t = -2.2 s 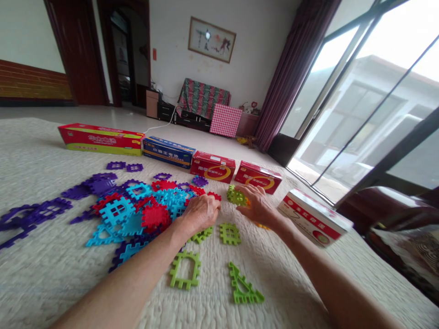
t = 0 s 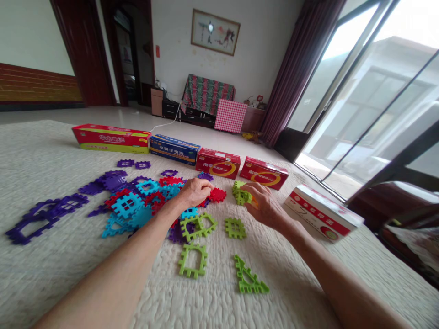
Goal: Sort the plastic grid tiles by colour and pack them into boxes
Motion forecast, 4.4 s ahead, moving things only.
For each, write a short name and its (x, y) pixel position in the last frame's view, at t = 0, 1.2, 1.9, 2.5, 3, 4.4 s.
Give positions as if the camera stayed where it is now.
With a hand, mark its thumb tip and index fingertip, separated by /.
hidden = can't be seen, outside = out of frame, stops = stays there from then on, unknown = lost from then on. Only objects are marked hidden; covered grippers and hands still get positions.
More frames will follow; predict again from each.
green window tile: (235, 228) (235, 228) (235, 228) (235, 228) (235, 228) (242, 216)
green frame tile: (192, 228) (192, 228) (192, 228) (202, 233) (243, 198) (242, 190)
green cutout tile: (206, 223) (245, 194) (239, 195) (239, 195) hidden hidden
right hand: (248, 204)/(239, 190) (248, 203)/(245, 187) (226, 217)/(218, 210) (216, 244)/(197, 227) (245, 207)/(239, 189) (243, 227)/(234, 209)

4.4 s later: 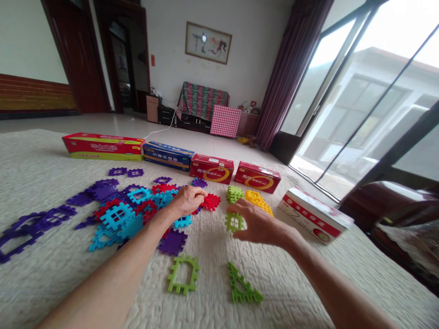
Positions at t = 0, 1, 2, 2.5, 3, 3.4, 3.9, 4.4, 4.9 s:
green arch tile: (183, 274) (183, 274) (183, 274) (183, 274) (183, 274) (183, 274) (180, 279) (235, 209) (241, 215)
green window tile: (235, 222) (241, 210) (241, 210) (241, 210) (241, 210) (241, 210) (241, 210) hidden hidden
light blue window tile: (117, 217) (117, 217) (83, 226) (73, 234) stops
left hand: (201, 197)/(207, 197) (192, 183)/(200, 182) (148, 202)/(156, 195) (174, 209)/(176, 206) (195, 208)/(199, 208) stops
right hand: (236, 233)/(227, 214) (216, 231)/(212, 235) (215, 229)/(212, 232) (216, 226)/(213, 230) (219, 225)/(216, 230) (224, 225)/(218, 227) (185, 309)/(181, 280) (234, 216)/(229, 196) (245, 226)/(234, 202)

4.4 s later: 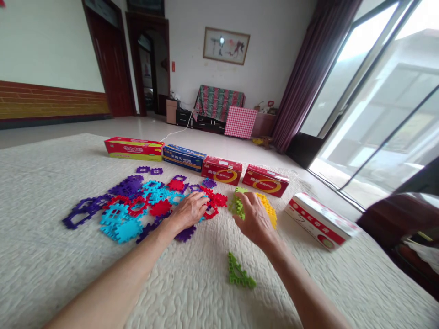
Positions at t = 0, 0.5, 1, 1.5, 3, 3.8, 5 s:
green triangular tile: (239, 273) (239, 273) (236, 272) (232, 252) (245, 219) stops
left hand: (206, 205)/(209, 205) (206, 205)/(209, 205) (205, 205)/(209, 204) (205, 205)/(209, 205) (199, 202)/(203, 203) (189, 196)/(196, 194) (190, 196)/(196, 194)
right hand: (238, 214)/(234, 196) (248, 224)/(239, 202) (240, 265)/(229, 249) (233, 257)/(225, 252) (204, 213)/(207, 197) (203, 202)/(203, 189) (202, 191)/(200, 187)

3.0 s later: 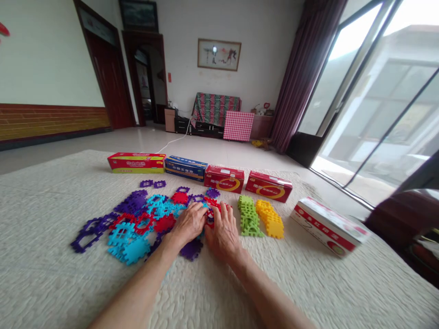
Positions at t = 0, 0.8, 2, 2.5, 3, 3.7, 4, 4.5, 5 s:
left hand: (204, 214)/(208, 215) (194, 208)/(200, 206) (195, 209)/(201, 206) (185, 198)/(193, 193) (190, 206)/(197, 203) (186, 202)/(195, 200) (130, 203)/(142, 198) (133, 211)/(138, 204) (152, 215)/(155, 207)
right hand: (210, 226)/(212, 209) (208, 215)/(207, 201) (206, 202)/(204, 198) (203, 205)/(200, 201) (204, 206)/(201, 201) (212, 207)/(209, 199) (214, 218)/(213, 208) (207, 223)/(204, 217) (192, 225)/(191, 215)

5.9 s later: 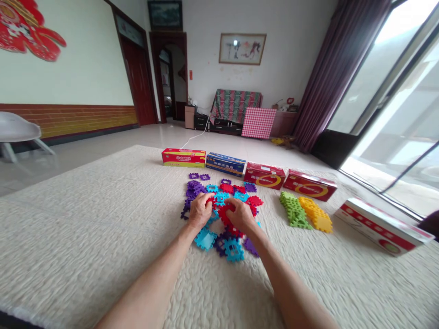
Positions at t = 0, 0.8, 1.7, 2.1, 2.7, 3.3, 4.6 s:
solid red square tile: (226, 213) (248, 207) (259, 208) hidden hidden hidden hidden
red ring tile: (212, 202) (221, 206) hidden hidden hidden hidden hidden
left hand: (208, 201)/(214, 195) (211, 199)/(217, 195) (222, 216)/(223, 221) (212, 214)/(216, 220) (216, 208)/(219, 212) (214, 208)/(216, 212) (213, 207)/(216, 210)
right hand: (229, 210)/(223, 204) (251, 205)/(247, 198) (246, 224)/(242, 225) (246, 224)/(242, 225) (243, 223)/(239, 223) (242, 225)/(239, 223) (240, 189)/(240, 188)

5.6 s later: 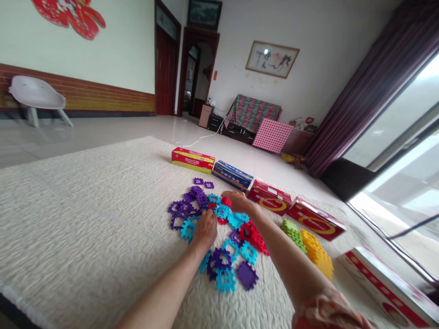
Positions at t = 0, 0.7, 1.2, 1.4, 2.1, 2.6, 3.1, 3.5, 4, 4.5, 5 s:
solid red tile: (226, 201) (229, 198) (260, 211) (268, 239) (268, 239) hidden hidden hidden hidden hidden hidden
red cutout tile: (222, 219) (222, 219) (222, 219) (222, 219) (221, 220) (220, 221) (219, 222) (220, 213) (255, 239) (273, 245) (270, 241)
left hand: (212, 221)/(216, 222) (213, 221)/(216, 222) (213, 220)/(215, 223) (212, 221)/(215, 223) (212, 220)/(216, 223) (209, 216)/(215, 207) (213, 212)/(216, 208) (214, 217)/(217, 209) (243, 238)/(243, 231) (263, 234)/(264, 230) (258, 230)/(262, 226)

